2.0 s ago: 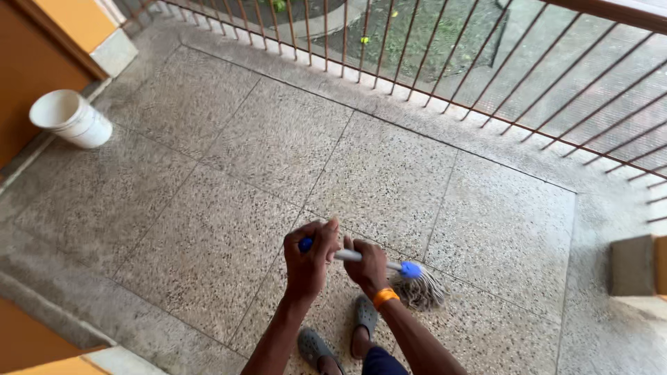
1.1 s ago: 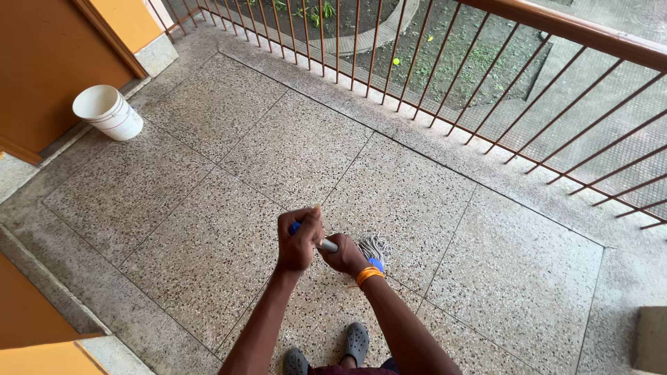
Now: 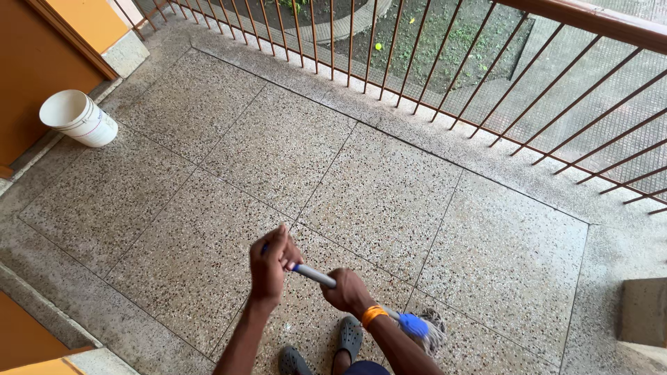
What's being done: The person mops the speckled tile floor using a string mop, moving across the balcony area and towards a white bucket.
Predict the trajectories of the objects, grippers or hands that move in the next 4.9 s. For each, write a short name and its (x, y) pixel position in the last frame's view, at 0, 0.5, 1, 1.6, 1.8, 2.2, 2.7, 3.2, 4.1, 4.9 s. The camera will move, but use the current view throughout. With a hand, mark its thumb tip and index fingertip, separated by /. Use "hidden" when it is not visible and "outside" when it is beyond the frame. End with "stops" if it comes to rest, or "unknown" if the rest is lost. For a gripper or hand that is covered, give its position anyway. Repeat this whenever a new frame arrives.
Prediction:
string mop with grey and blue handle: (412, 325) (349, 233) (362, 246) (379, 262) (401, 278) (432, 312) (398, 293) (343, 229) (335, 239) (380, 300)
left hand: (279, 229)/(285, 256) (330, 251)/(312, 281) (290, 217)/(288, 250) (288, 206)/(289, 238) (294, 217)/(295, 247) (307, 248)/(308, 274) (282, 199)/(282, 229) (318, 226)/(312, 253) (265, 172)/(269, 202) (252, 228)/(254, 250)
right hand: (324, 283)/(328, 293) (306, 254)/(313, 251) (310, 248)/(310, 249) (314, 245)/(315, 246) (327, 260)/(327, 263) (346, 291)/(349, 298) (321, 254)/(326, 263) (307, 235)/(309, 241) (288, 225)/(293, 226) (298, 279)/(301, 282)

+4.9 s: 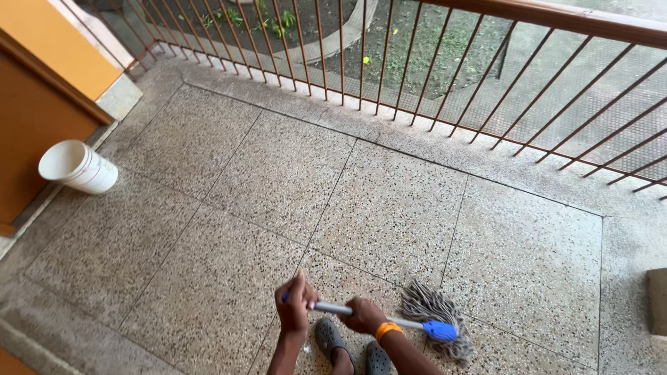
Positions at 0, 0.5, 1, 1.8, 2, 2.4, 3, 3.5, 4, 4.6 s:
string mop with grey and blue handle: (437, 329) (393, 274) (332, 191) (377, 226) (393, 230) (416, 245) (464, 295) (444, 250) (400, 226) (422, 243)
left hand: (298, 273)/(303, 297) (291, 222)/(284, 243) (318, 198)/(306, 225) (308, 187)/(305, 216) (311, 189)/(311, 218) (338, 193)/(336, 220) (344, 223)/(342, 246) (384, 192)/(384, 218) (411, 244)/(402, 267) (331, 198)/(333, 227)
right hand: (341, 315)/(344, 318) (325, 258)/(325, 262) (304, 218)/(311, 223) (320, 228)/(326, 228) (326, 231)/(332, 233) (348, 239)/(354, 241) (371, 280)/(375, 281) (380, 239)/(382, 242) (366, 256)/(372, 253) (340, 240)/(344, 241)

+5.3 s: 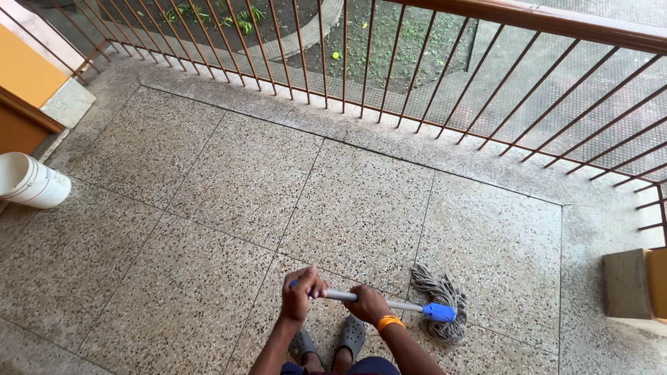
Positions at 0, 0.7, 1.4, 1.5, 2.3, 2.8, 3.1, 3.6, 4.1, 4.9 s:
string mop with grey and blue handle: (437, 311) (401, 283) (297, 206) (299, 209) (318, 237) (371, 260) (380, 254) (337, 212) (294, 160) (348, 167)
left hand: (309, 267)/(315, 291) (316, 196)/(318, 228) (290, 204)/(284, 233) (275, 202)/(270, 229) (184, 192)/(181, 219) (223, 237)/(234, 256) (243, 231)/(250, 251) (266, 175)/(267, 196) (291, 164)/(285, 180) (264, 130)/(266, 156)
right hand: (345, 301)/(348, 301) (335, 247)/(340, 253) (278, 235)/(282, 236) (272, 230)/(276, 231) (239, 239)/(250, 238) (280, 270)/(289, 272) (294, 265)/(304, 266) (297, 219)/(302, 215) (284, 195)/(285, 195) (281, 181)/(289, 185)

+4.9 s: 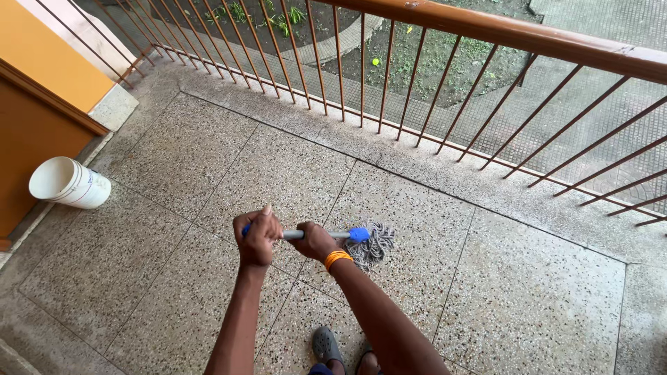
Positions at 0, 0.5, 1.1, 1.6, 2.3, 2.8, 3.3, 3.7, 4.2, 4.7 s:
string mop with grey and blue handle: (357, 234) (409, 271) (445, 309) (399, 269) (335, 215) (341, 223) (409, 283) (417, 291) (386, 236) (347, 170)
left hand: (264, 209)/(265, 237) (286, 208)/(280, 238) (322, 248)/(319, 271) (320, 206)/(316, 237) (300, 215)/(300, 238) (251, 197)/(249, 225) (299, 243)/(298, 264) (332, 242)/(328, 263) (319, 174)/(311, 197) (366, 182)/(357, 202)
right hand: (287, 239)/(296, 241) (319, 252)/(325, 254) (353, 287)/(359, 290) (335, 236)/(343, 253) (302, 234)/(310, 229) (280, 229)/(287, 227) (330, 277)/(335, 278) (358, 278)/(360, 279) (340, 217)/(347, 221) (325, 199)/(330, 204)

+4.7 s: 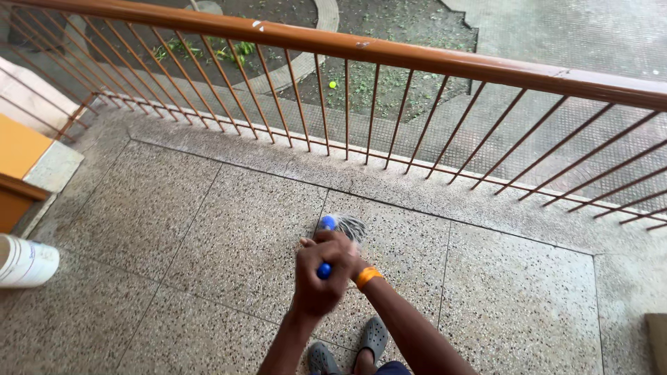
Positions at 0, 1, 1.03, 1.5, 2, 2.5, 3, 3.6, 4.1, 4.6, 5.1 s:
string mop with grey and blue handle: (329, 223) (370, 234) (372, 235) (411, 259) (436, 280) (396, 254) (337, 206) (359, 210) (402, 240) (412, 259) (418, 262)
left hand: (351, 252)/(343, 273) (285, 226)/(291, 256) (283, 226)/(289, 256) (275, 230)/(278, 257) (315, 250)/(323, 274) (320, 223)/(329, 245) (360, 239)/(347, 258) (283, 216)/(288, 238) (277, 226)/(280, 254) (288, 226)/(286, 252) (290, 215)/(286, 240)
right hand: (308, 247)/(314, 252) (300, 255)/(306, 253) (299, 256)/(306, 253) (318, 266)/(324, 265) (346, 282)/(354, 286) (331, 244)/(343, 252) (319, 237)/(330, 241) (296, 239)/(304, 238) (309, 260)/(316, 258) (319, 260)/(325, 261) (324, 251)/(331, 256)

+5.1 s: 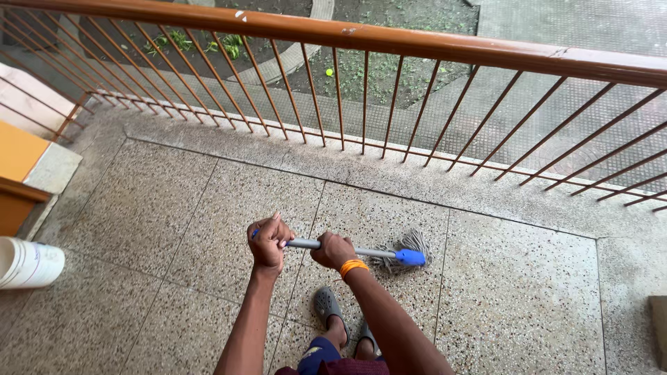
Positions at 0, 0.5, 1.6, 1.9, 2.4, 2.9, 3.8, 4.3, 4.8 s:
string mop with grey and blue handle: (407, 256) (448, 309) (336, 214) (346, 219) (366, 236) (452, 282) (382, 232) (304, 202) (298, 210)
left hand: (274, 214)/(271, 239) (334, 245)/(326, 263) (273, 202)/(281, 227) (238, 203)/(248, 231) (243, 194)/(249, 223) (327, 248)/(335, 267) (265, 181)/(272, 211) (243, 186)/(255, 210) (186, 181)/(200, 205)
right hand: (315, 247)/(322, 251) (359, 282)/(365, 282) (283, 231)/(287, 231) (270, 233)/(276, 235) (283, 236)/(285, 235) (358, 280)/(362, 283) (305, 228)/(310, 229) (263, 223)/(268, 218) (239, 218)/(244, 220)

